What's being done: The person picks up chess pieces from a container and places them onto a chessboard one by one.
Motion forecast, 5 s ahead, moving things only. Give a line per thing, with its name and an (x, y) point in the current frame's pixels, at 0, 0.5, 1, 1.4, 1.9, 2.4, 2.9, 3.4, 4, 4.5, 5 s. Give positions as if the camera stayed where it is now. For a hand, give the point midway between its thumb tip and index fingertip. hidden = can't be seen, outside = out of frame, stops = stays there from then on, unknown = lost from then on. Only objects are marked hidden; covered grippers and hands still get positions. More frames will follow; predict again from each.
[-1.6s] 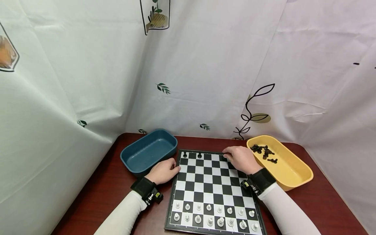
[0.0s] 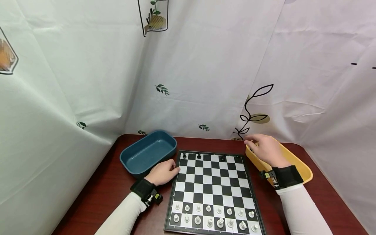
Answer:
right hand: (249, 141) (263, 137) (268, 140) (268, 144) (271, 146) (267, 150) stops

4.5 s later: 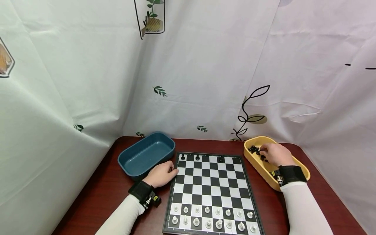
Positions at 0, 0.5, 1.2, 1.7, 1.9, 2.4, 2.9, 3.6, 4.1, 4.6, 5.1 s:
tall black chess piece: hidden hidden (261, 149) (260, 146) (259, 144) (256, 141) (245, 142) (225, 149) (215, 157) stops
right hand: (264, 153) (263, 152) (265, 146) (266, 144) (265, 142) (263, 139) (251, 140) (228, 147) (218, 154) (217, 156) (216, 157)

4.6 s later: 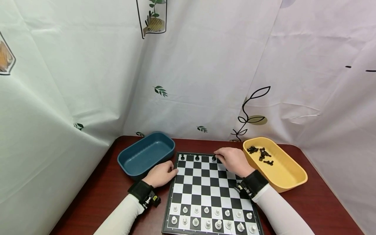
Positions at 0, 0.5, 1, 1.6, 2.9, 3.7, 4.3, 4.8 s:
right hand: (217, 156) (216, 158) (216, 158) (218, 154) (261, 138) (266, 144) (266, 150) (266, 154)

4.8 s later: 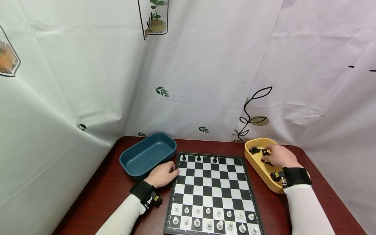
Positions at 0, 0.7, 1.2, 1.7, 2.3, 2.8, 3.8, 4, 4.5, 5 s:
right hand: (268, 155) (268, 159) (268, 160) (270, 163) (269, 162) (268, 156) (269, 146) (267, 144) (255, 143) (237, 145)

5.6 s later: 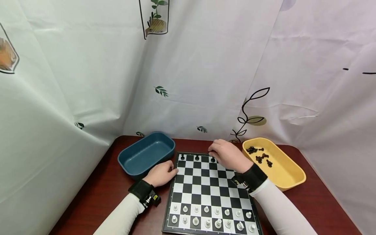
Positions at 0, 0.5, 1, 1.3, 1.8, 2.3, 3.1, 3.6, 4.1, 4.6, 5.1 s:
black chess pawn: hidden (194, 162) (184, 164) stops
right hand: (211, 154) (194, 164) (185, 165) (183, 164) (181, 165) (181, 165) (201, 154) (213, 149) (226, 145) (247, 138) (259, 138)

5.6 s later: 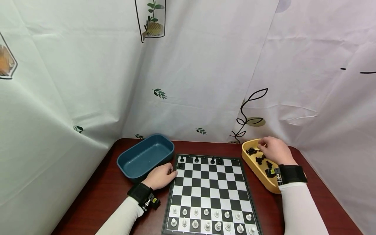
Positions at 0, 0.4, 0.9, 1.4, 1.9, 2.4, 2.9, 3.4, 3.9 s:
right hand: (261, 147) (259, 151) (256, 156) (256, 158) (259, 161) (260, 163) (262, 163) (261, 164) (262, 161)

